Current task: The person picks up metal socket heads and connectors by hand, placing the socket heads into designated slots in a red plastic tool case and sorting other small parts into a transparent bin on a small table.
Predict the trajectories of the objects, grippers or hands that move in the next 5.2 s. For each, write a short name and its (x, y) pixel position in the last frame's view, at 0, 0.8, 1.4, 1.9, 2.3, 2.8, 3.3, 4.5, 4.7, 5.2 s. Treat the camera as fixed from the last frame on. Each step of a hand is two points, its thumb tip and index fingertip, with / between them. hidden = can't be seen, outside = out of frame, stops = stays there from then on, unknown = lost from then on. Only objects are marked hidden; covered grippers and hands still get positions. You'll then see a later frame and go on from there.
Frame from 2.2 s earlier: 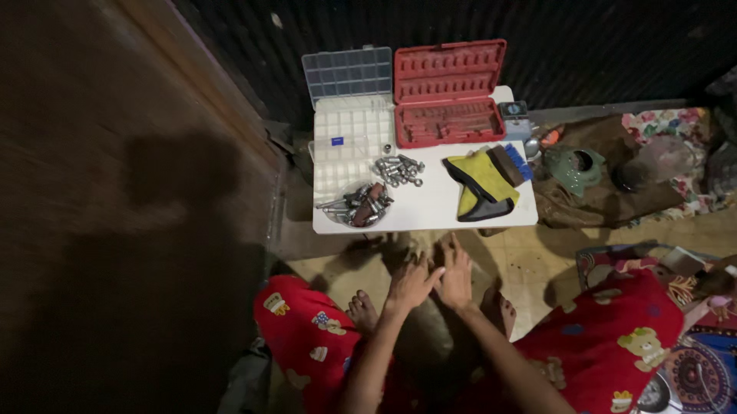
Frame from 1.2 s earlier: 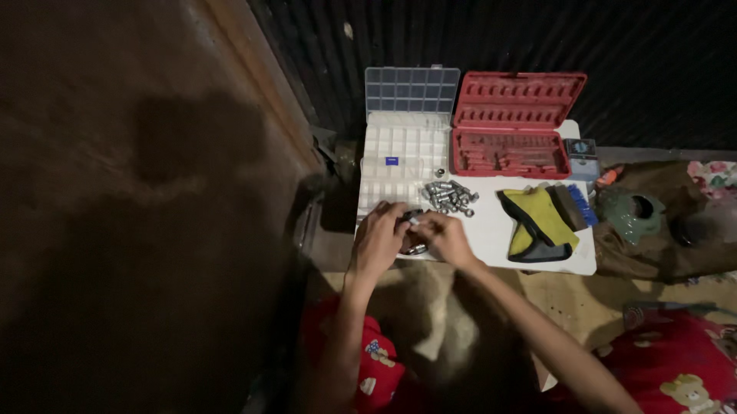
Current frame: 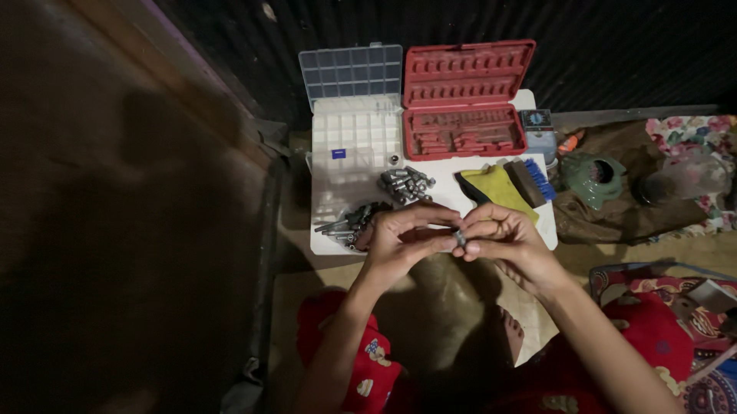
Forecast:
small chrome bit socket: (459, 238) (456, 227) (463, 237) (468, 254) (474, 264) (476, 273) (473, 269) (456, 228) (462, 233) (460, 116)
left hand: (451, 242)/(455, 217) (454, 239)/(459, 213) (450, 231)/(463, 222) (465, 259)/(470, 240) (470, 274)/(479, 249) (470, 278)/(488, 256) (473, 274)/(490, 252) (452, 236)/(451, 223) (457, 237)/(455, 227) (443, 220)/(431, 197)
right hand: (471, 248)/(464, 225) (464, 242)/(466, 221) (468, 247)/(466, 231) (476, 265)/(478, 252) (484, 264)/(495, 256) (489, 263)/(507, 258) (484, 265)/(500, 258) (481, 235)/(488, 215) (473, 239)/(473, 221) (476, 118)/(475, 113)

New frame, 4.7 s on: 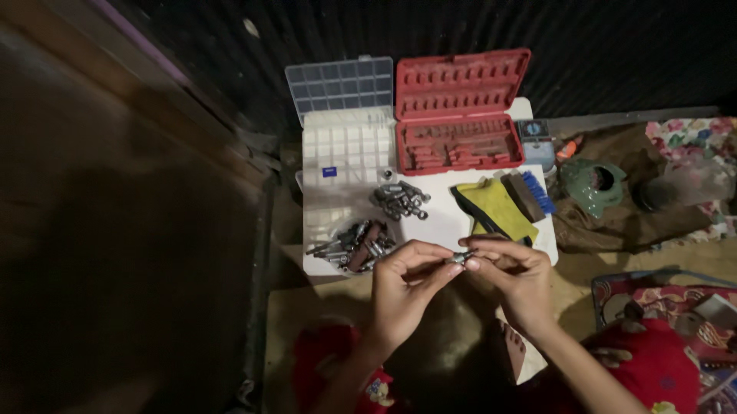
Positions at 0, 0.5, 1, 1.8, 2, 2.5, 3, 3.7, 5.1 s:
small chrome bit socket: (459, 258) (456, 132) (406, 78) (406, 68) (408, 71) (410, 73) (408, 72) (435, 82) (429, 76)
left hand: (454, 265)/(452, 254) (439, 246)/(426, 222) (444, 262)/(428, 231) (444, 271)/(426, 236) (446, 275)/(426, 237) (446, 274)/(426, 234) (444, 273)/(423, 232) (442, 271)/(421, 230) (468, 279)/(444, 234)
right hand: (472, 262)/(472, 243) (472, 134)/(471, 128) (408, 76)/(409, 71) (407, 72)/(411, 59) (407, 74)/(418, 58) (407, 77)/(409, 68) (407, 77)/(411, 65) (436, 86)/(441, 83) (430, 78)/(434, 67)

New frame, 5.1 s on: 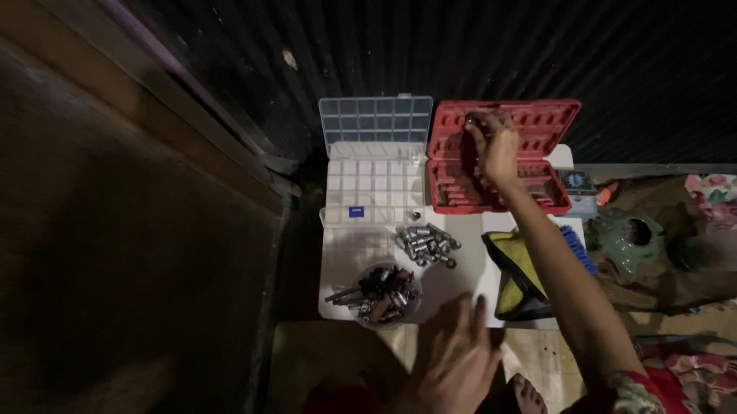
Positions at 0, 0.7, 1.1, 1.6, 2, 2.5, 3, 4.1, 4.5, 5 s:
small chrome bit socket: (470, 122) (469, 117) (471, 113) (470, 110) (469, 116) (471, 112) hidden (445, 123) (443, 117) (442, 117)
left hand: (506, 349)/(480, 294) (511, 256)/(484, 211) (511, 262)/(487, 211) (511, 264)/(486, 210) (510, 267)/(485, 213) (516, 269)/(487, 212) stops
right hand: (471, 125)/(476, 114) (470, 124)/(480, 115) (473, 119)/(474, 111) (466, 112)/(476, 114) (465, 120)/(476, 114) (469, 111)/(479, 113) (474, 129)/(477, 116) (444, 124)/(448, 112) stops

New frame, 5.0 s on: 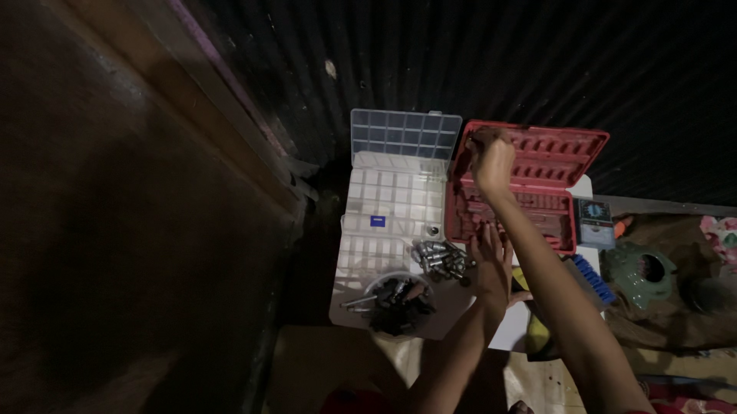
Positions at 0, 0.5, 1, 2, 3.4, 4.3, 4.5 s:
small chrome bit socket: hidden hidden hidden hidden (528, 320) (534, 288) (527, 216)
left hand: (530, 296)/(506, 233) (526, 298)/(507, 234) (529, 299)/(508, 235) (478, 322)/(474, 321) (520, 341)/(530, 284) (522, 318)/(531, 304) (512, 295)/(498, 278)
right hand: (474, 143)/(474, 137) (474, 142)/(478, 136) (476, 143)/(477, 140) (440, 283)/(434, 273) (546, 310)/(532, 296) (545, 280)/(544, 289) (536, 210)/(535, 216)

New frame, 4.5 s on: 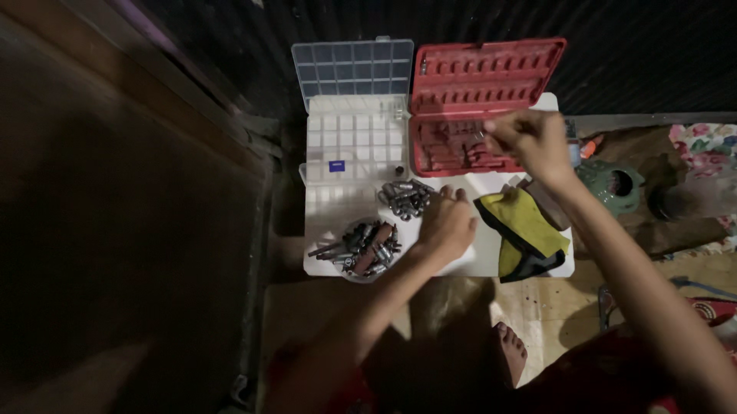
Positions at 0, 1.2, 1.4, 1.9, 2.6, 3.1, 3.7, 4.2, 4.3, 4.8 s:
small chrome bit socket: (483, 133) (420, 104) stops
small chrome bit socket: hidden hidden hidden hidden hidden hidden hidden (402, 183) (415, 164) (442, 101)
left hand: (477, 219)/(463, 205) (493, 224)/(468, 167) (496, 221)/(470, 166) (489, 222)/(475, 166) (491, 222)/(471, 164) (499, 213)/(464, 168) (494, 219)/(465, 169) (491, 212)/(464, 171) (488, 216)/(464, 171) (494, 215)/(466, 171)
right hand: (491, 125)/(491, 132) (426, 103)/(423, 95) (423, 107)/(427, 94) (422, 104)/(428, 96) (422, 104)/(431, 100) (411, 180)/(387, 181) (376, 232)/(385, 232) (410, 175)/(398, 168) (424, 151)/(422, 144) (449, 96)/(452, 89)

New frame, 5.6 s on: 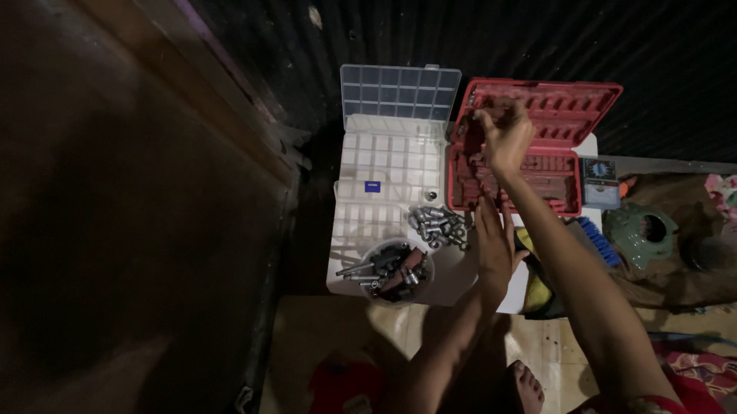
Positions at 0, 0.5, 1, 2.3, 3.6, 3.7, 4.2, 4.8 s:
small chrome bit socket: hidden hidden hidden hidden (423, 227) (446, 185) (475, 133) (473, 131)
left hand: (527, 250)/(504, 202) (527, 251)/(502, 203) (528, 251)/(503, 202) (532, 255)/(504, 205) (520, 236)/(498, 202) (525, 247)/(502, 206) (531, 255)/(501, 203) (528, 250)/(503, 203)
right hand: (481, 111)/(494, 103) (493, 99)/(497, 92) (488, 101)/(494, 100) (488, 110)/(487, 108) (433, 228)/(426, 222) (462, 187)/(458, 180) (478, 131)/(486, 127) (474, 135)/(478, 132)

